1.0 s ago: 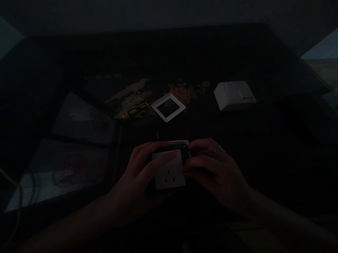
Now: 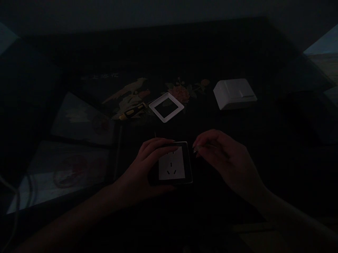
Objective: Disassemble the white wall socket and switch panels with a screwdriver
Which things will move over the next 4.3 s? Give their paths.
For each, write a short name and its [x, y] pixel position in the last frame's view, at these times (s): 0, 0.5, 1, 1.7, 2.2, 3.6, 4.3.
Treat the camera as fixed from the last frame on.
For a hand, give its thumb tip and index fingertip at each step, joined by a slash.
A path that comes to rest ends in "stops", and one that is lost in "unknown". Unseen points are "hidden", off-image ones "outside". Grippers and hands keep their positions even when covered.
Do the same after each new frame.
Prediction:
small metal screw: [195, 150] [191, 155] [189, 155] [187, 160] [185, 160] [186, 161] [188, 161]
left hand: [173, 184]/[178, 149] [175, 190]/[175, 150] [173, 182]/[175, 150] [173, 181]/[172, 143] [174, 183]/[171, 143] [176, 185]/[172, 142] [177, 185]/[177, 147]
right hand: [197, 147]/[197, 147] [192, 152]/[192, 154] [192, 153]/[189, 154] [190, 158]/[188, 158] [187, 158]/[186, 159] [188, 158]/[187, 161] [192, 153]/[191, 154]

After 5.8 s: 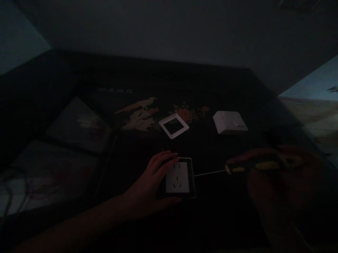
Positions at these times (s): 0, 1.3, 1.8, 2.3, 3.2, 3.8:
yellow and black screwdriver: [250, 166] [244, 169] [230, 180] [211, 183] [211, 181] hidden
right hand: [243, 165]/[275, 148] [234, 169]/[253, 161] [227, 188]/[211, 176] [237, 199]/[205, 186] [264, 177]/[229, 167] unknown

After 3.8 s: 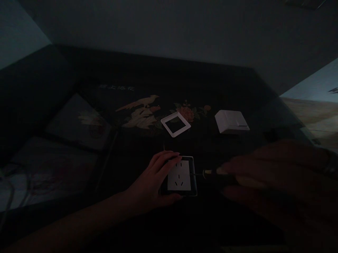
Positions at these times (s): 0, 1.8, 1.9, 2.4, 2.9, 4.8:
yellow and black screwdriver: hidden hidden [216, 180] [220, 172] [225, 175] [231, 169]
left hand: [180, 197]/[182, 157] [181, 200]/[182, 157] [180, 204]/[181, 155] [179, 199]/[181, 156] [178, 198]/[182, 158] [179, 196]/[182, 158]

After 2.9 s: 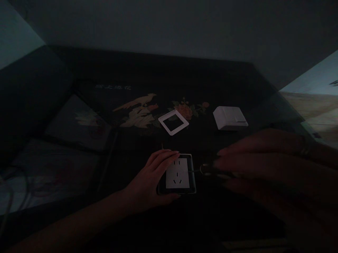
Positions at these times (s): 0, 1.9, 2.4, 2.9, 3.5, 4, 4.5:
yellow and black screwdriver: [220, 171] [226, 165] hidden hidden [259, 191] [271, 156] [257, 166]
left hand: [177, 195]/[179, 156] [178, 194]/[180, 155] [177, 194]/[181, 156] [177, 195]/[180, 156] [174, 190]/[179, 156] [173, 188]/[180, 156] [174, 191]/[180, 156]
right hand: [232, 180]/[216, 165] [229, 171]/[235, 152] unknown

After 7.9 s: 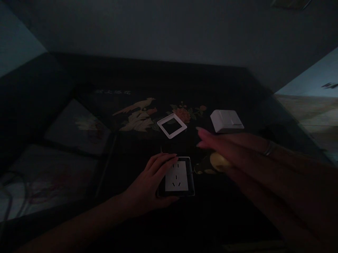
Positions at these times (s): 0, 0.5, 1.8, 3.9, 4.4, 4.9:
yellow and black screwdriver: [209, 164] [210, 164] [212, 170] [217, 162] [210, 164] [210, 166]
right hand: [235, 176]/[200, 137] [221, 169]/[196, 139] [206, 159]/[214, 167] [207, 167]/[221, 171] [221, 166]/[190, 136] unknown

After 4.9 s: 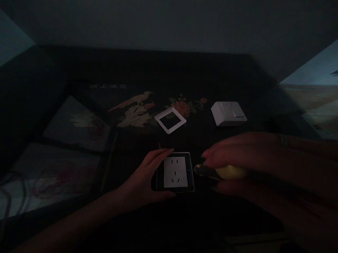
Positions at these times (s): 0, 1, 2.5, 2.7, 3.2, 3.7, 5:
white wall socket with dark rim: [175, 171] [175, 171] [180, 177] stops
yellow and black screwdriver: [209, 166] [210, 169] [205, 137] [202, 143] [182, 140] [177, 140] [178, 141]
small metal screw: [160, 145] [160, 145] [160, 145] hidden hidden hidden [165, 173]
left hand: [172, 192]/[173, 151] [171, 193]/[174, 153] [167, 175]/[172, 162] [156, 157]/[164, 156] [156, 146]/[165, 145] [156, 148]/[159, 148] [166, 173]/[166, 172]

